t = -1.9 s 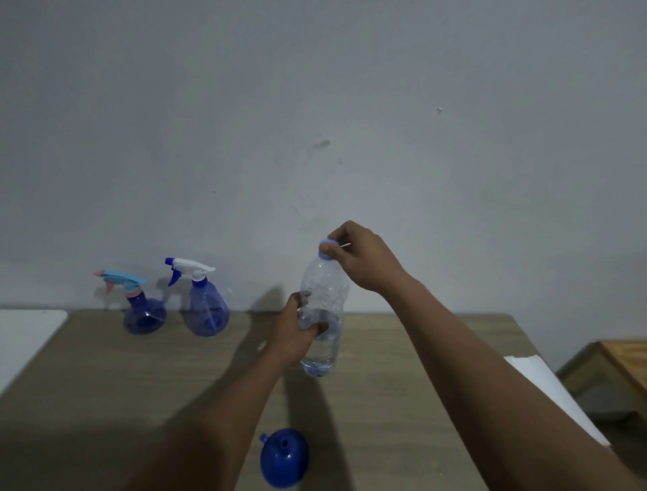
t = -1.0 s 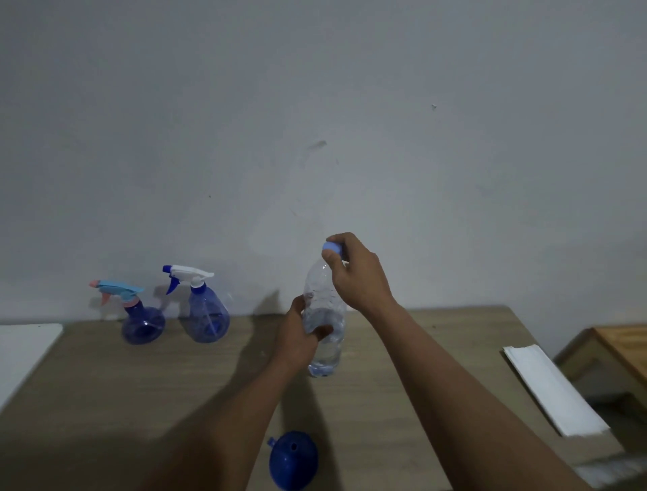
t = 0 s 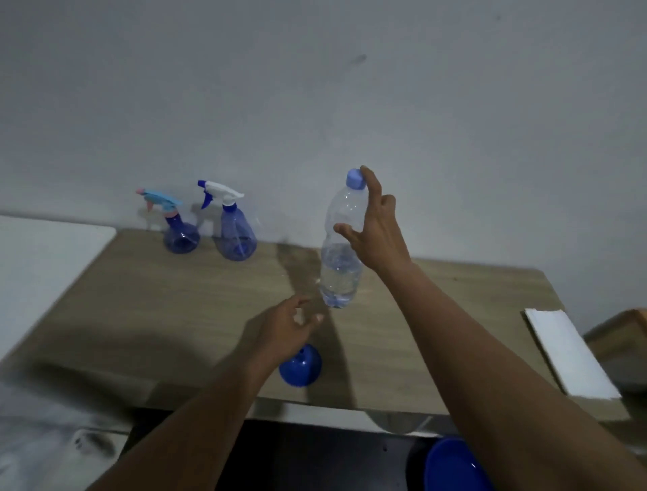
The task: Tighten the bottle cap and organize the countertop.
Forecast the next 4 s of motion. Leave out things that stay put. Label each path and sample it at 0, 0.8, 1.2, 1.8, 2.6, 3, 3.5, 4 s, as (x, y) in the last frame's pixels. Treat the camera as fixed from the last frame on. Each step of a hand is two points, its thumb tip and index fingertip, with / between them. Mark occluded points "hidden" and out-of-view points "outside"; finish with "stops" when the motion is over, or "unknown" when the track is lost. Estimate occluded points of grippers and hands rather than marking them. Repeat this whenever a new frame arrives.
clear plastic water bottle with blue cap: (344, 243) (345, 235) (342, 212) (341, 209) (345, 215) stops
blue plastic funnel: (300, 365) (298, 312) (290, 260) (288, 253) stops
left hand: (322, 318)/(314, 300) (304, 323)/(295, 297) (295, 268)/(287, 247) (290, 261)/(283, 242) (433, 272)/(432, 260) (544, 324)/(548, 313) (538, 338)/(549, 335) (562, 331)/(569, 329)
right hand: (338, 225)/(363, 168) (341, 210)/(361, 156) (337, 190)/(357, 143) (330, 188)/(364, 137) (494, 287)/(506, 290) (615, 370)/(615, 368) (573, 366)/(570, 369) (606, 356)/(605, 358)

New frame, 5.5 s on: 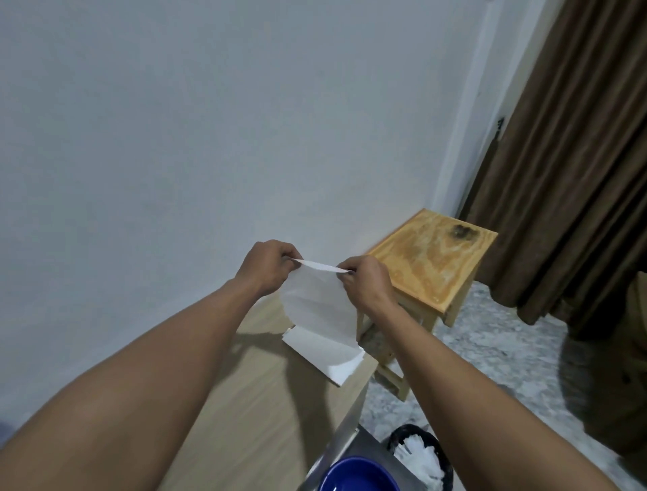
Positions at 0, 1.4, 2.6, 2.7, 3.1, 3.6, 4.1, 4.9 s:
white paper towel sheet: (319, 302) outside outside outside outside outside outside outside
left hand: (294, 263)/(301, 269) outside outside outside outside outside outside outside
right hand: (349, 275)/(338, 285) outside outside outside outside outside outside outside

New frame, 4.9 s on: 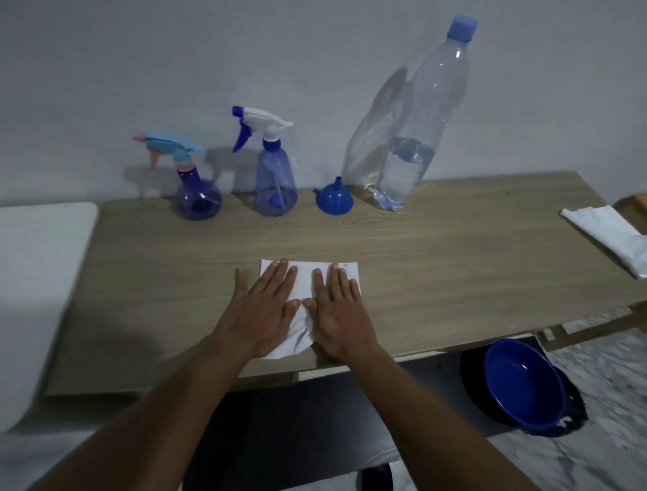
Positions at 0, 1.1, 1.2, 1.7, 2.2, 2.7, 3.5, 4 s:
white paper towel sheet: (304, 307) (354, 333) (393, 331) (519, 316) (557, 329) outside outside (608, 389)
left hand: (296, 299)/(292, 267) (344, 328)/(328, 302) (384, 325)/(367, 295) (521, 313)/(495, 281) (553, 327)/(538, 324) outside outside (602, 388)/(599, 380)
right hand: (309, 296)/(320, 266) (367, 331)/(362, 298) (404, 328)/(398, 295) (535, 309)/(517, 280) (592, 317)/(571, 315) outside outside (633, 407)/(624, 403)

